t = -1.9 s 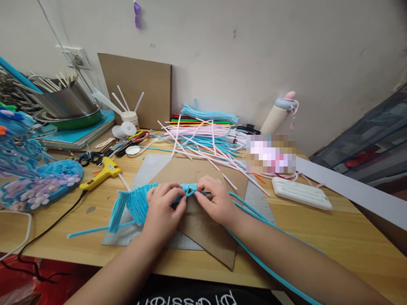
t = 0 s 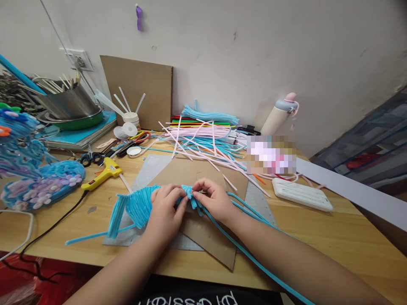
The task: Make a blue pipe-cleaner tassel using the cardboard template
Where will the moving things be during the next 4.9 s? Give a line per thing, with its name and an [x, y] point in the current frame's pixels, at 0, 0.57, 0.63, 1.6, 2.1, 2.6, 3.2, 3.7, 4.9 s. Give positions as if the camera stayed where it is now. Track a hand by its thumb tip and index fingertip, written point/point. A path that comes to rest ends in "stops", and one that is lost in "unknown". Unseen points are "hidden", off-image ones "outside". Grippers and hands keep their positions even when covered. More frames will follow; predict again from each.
blue pipe-cleaner tassel: [146, 203] [148, 202] [147, 202] [146, 201] [147, 202] [146, 200] [151, 190] [151, 189] [147, 190]
left hand: [186, 198]/[187, 201] [187, 199]/[189, 199] [186, 199]/[188, 199] [183, 198]/[186, 199] [184, 197]/[186, 197] [187, 185]/[189, 186] [189, 183]/[189, 185] [188, 186]/[189, 188] [186, 187]/[188, 186]
right hand: [194, 192]/[193, 191] [257, 218]/[245, 211] [283, 227]/[267, 221] unknown

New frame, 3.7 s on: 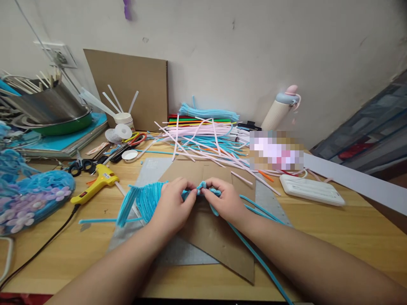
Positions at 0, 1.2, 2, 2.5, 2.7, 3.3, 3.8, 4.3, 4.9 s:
left hand: [196, 191]/[197, 194] [194, 193]/[196, 192] [195, 194]/[197, 197] [194, 194]/[195, 197] [197, 196]/[198, 192] [192, 193]/[193, 193] [195, 202]/[198, 205] [194, 200]/[194, 205] [193, 197]/[192, 202]
right hand: [204, 190]/[202, 192] [204, 193]/[205, 189] [206, 185]/[204, 190] [204, 190]/[199, 191] [203, 191]/[198, 191] [203, 194]/[207, 179] [210, 185]/[211, 190] [202, 197]/[204, 196] [204, 190]/[205, 192]

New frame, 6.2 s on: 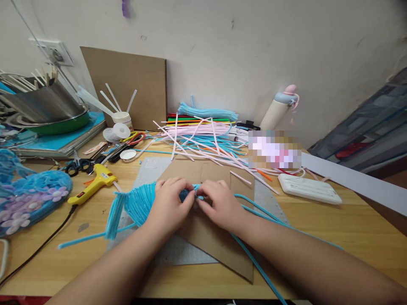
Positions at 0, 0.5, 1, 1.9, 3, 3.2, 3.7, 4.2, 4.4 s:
blue pipe-cleaner tassel: [148, 201] [148, 200] [149, 201] [152, 200] [160, 195] [165, 196] [167, 197] [171, 198] [170, 199]
left hand: [193, 192]/[194, 195] [195, 194]/[196, 197] [195, 197]/[196, 198] [198, 201]/[199, 196] [197, 223]/[199, 192] [208, 234]/[208, 204] [208, 234]/[208, 204] [136, 253]/[121, 246] [130, 233]/[116, 217]
right hand: [198, 200]/[200, 199] [202, 193]/[201, 193] [201, 194]/[202, 198] [208, 192]/[209, 195] [202, 217]/[206, 217] [203, 215]/[206, 217] [209, 217]/[215, 220] [206, 212]/[213, 215] [208, 209]/[214, 213]

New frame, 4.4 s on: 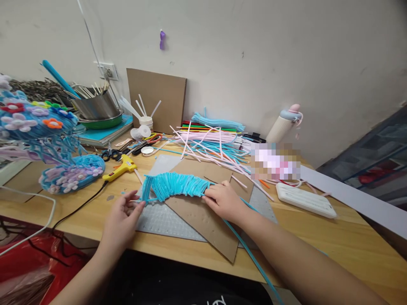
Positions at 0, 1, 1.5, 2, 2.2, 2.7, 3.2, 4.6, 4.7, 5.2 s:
blue pipe-cleaner tassel: [176, 185] [177, 187] [178, 187] [178, 183] [177, 186] [178, 189] [182, 188] [206, 156] [208, 159] [203, 160]
left hand: [145, 202]/[136, 192] [144, 200]/[140, 200] [154, 213]/[143, 225] unknown
right hand: [205, 197]/[209, 202] [204, 197]/[208, 201] [205, 202]/[204, 205] [211, 193]/[209, 197] [209, 198]/[208, 202] [208, 205]/[206, 209] [202, 204]/[202, 208] [216, 163]/[216, 164] [212, 162]/[213, 163] [210, 166]/[211, 167]

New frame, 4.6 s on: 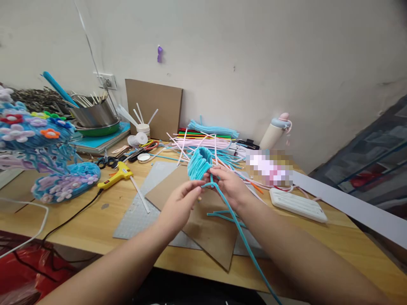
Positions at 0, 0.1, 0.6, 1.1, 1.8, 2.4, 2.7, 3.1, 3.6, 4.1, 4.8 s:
blue pipe-cleaner tassel: [200, 164] [202, 166] [196, 167] [204, 165] [194, 177] [197, 160] [200, 164] [199, 154] [190, 157] [199, 163] [197, 170]
left hand: [202, 188]/[206, 184] [201, 179]/[205, 176] [197, 186]/[198, 180] [196, 182]/[197, 187] [192, 186]/[190, 192] [192, 170]/[192, 170] [192, 166]/[197, 165] [184, 162]/[188, 159] [187, 164]/[188, 164] [197, 175]/[195, 177] [202, 176]/[197, 180]
right hand: [209, 171]/[210, 172] [206, 169]/[207, 171] [203, 173]/[205, 174] [200, 180]/[199, 181] [194, 197]/[196, 201] [209, 177]/[212, 168] [208, 171]/[211, 172] [188, 193]/[185, 196] [206, 179]/[199, 184] [208, 173]/[205, 177] [202, 182]/[201, 189]

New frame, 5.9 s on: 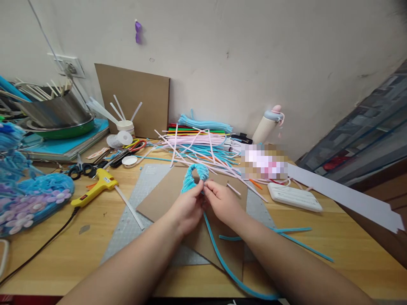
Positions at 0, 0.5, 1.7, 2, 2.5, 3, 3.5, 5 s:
blue pipe-cleaner tassel: [193, 176] [185, 178] [191, 167] [199, 171] [200, 181] [197, 169] [202, 174] [206, 198]
left hand: [204, 181]/[208, 183] [201, 181]/[202, 181] [193, 174]/[198, 181] [205, 183]/[202, 192] [201, 186]/[202, 198] [206, 182]/[204, 194] [216, 195]/[216, 213] [207, 194]/[205, 198]
right hand: [203, 187]/[202, 196] [200, 190]/[198, 199] [201, 194]/[200, 203] [213, 186]/[208, 171] [208, 192]/[199, 174] [206, 185]/[199, 194] [213, 179]/[208, 194] [210, 190]/[218, 201]

